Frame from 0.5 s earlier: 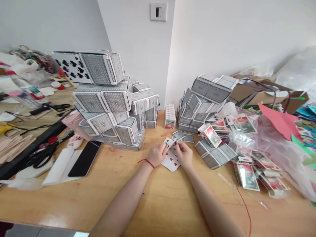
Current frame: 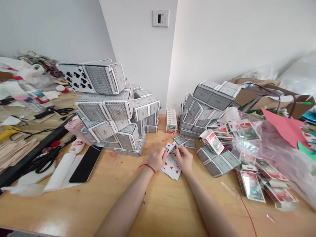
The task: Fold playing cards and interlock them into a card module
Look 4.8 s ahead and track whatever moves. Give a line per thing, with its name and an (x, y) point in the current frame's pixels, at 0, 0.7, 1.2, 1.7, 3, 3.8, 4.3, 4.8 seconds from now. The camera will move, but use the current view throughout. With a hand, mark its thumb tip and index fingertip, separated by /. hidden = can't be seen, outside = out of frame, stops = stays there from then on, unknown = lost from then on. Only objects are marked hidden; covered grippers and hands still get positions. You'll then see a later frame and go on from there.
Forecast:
black-suit playing card: (168, 147) (169, 147) (173, 150) (174, 151) stops
left hand: (165, 153)/(165, 154) (165, 152)/(165, 154) (165, 151)/(165, 153) (163, 151)/(164, 154) (165, 153)/(164, 157) (168, 154)/(166, 158) (165, 152)/(164, 156) (167, 156)/(166, 161)
right hand: (177, 150)/(175, 149) (175, 150)/(173, 147) (176, 153)/(174, 151) (175, 155)/(171, 154) (177, 156)/(174, 153) (178, 154)/(176, 151) (178, 154)/(174, 153) (175, 156)/(176, 158)

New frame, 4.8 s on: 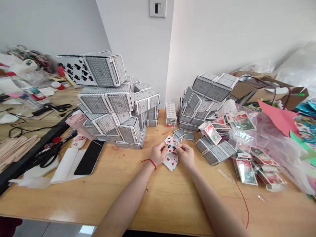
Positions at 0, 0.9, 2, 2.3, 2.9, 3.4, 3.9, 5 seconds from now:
red hearts playing card: (170, 144) (163, 146) (170, 149) (170, 149) (171, 147) (171, 148) (170, 149) (170, 154)
left hand: (168, 147)/(166, 152) (169, 146)/(168, 147) (166, 144)/(167, 147) (166, 144)/(168, 141) (168, 144)/(168, 136) (167, 144)/(168, 138) (167, 143)/(168, 141) (165, 147)/(168, 148)
right hand: (175, 147)/(176, 149) (170, 152)/(170, 155) (175, 146)/(173, 145) (174, 146)/(172, 143) (176, 145)/(176, 139) (175, 145)/(174, 140) (175, 146)/(174, 144) (176, 145)/(172, 148)

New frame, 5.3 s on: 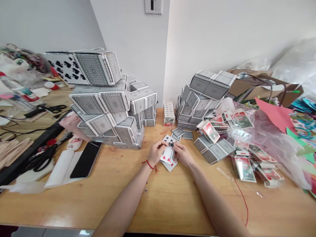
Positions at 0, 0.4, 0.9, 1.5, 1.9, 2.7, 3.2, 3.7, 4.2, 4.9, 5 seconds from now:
red hearts playing card: (167, 155) (166, 153) (166, 149) (166, 150) (167, 151) (168, 148) (169, 144) (169, 146) (170, 143) (167, 146) (167, 146)
left hand: (165, 147)/(168, 148) (166, 145)/(167, 142) (165, 143)/(168, 145) (169, 146)/(170, 146) (167, 145)/(169, 146) (168, 146)/(170, 143) (167, 145)/(164, 147) (164, 144)/(167, 138) (165, 143)/(165, 139) (163, 143)/(165, 143) (163, 144)/(164, 145)
right hand: (173, 146)/(173, 150) (173, 145)/(174, 150) (171, 147)/(172, 149) (169, 149)/(169, 150) (169, 148)/(169, 151) (169, 147)/(169, 149) (175, 143)/(175, 144) (172, 146)/(174, 145) (174, 144)/(173, 143) (170, 145)/(170, 146) (170, 145)/(170, 148)

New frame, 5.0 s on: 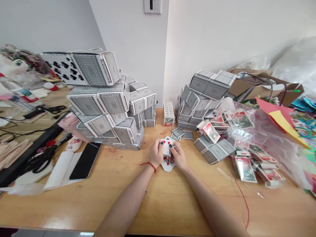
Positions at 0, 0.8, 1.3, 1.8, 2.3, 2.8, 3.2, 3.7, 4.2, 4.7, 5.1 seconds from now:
red hearts playing card: (167, 147) (167, 149) (166, 151) (167, 153) (167, 151) (167, 148) (168, 148) (168, 148) (170, 145) stops
right hand: (170, 146)/(170, 148) (171, 147)/(169, 145) (172, 146)/(169, 145) (169, 148)/(167, 152) (171, 147)/(167, 149) (170, 147)/(165, 146) (170, 147)/(165, 146) (169, 149)/(164, 148) (175, 146)/(172, 145) (178, 147)/(173, 145) (174, 146)/(173, 141)

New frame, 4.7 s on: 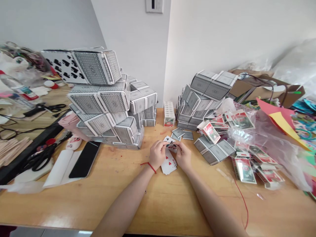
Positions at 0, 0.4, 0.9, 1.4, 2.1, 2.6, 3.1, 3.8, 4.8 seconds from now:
left hand: (165, 146)/(169, 146) (164, 145)/(167, 144) (167, 147)/(170, 139) (165, 146)/(168, 136) (164, 145)/(169, 141) (166, 146)/(171, 142) (165, 145)/(169, 141) (166, 145)/(165, 142) (169, 151)/(170, 139)
right hand: (178, 147)/(173, 145) (174, 146)/(173, 141) (173, 146)/(173, 140) (173, 147)/(172, 141) (173, 150)/(170, 148) (171, 149)/(168, 143) (172, 147)/(169, 142) (178, 143)/(176, 139) (177, 143)/(175, 139)

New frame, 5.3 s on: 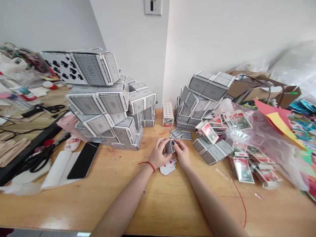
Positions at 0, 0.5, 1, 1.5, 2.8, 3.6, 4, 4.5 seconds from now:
left hand: (169, 154)/(171, 140) (168, 154)/(170, 140) (167, 153)/(170, 141) (166, 153)/(170, 142) (171, 155)/(174, 143) (173, 156)/(174, 143) (169, 149)/(169, 139) (168, 147)/(173, 146)
right hand: (174, 144)/(172, 140) (173, 145)/(171, 140) (171, 146)/(171, 140) (170, 148)/(171, 141) (173, 147)/(173, 140) (173, 147)/(175, 139) (170, 151)/(175, 138) (170, 152)/(173, 140)

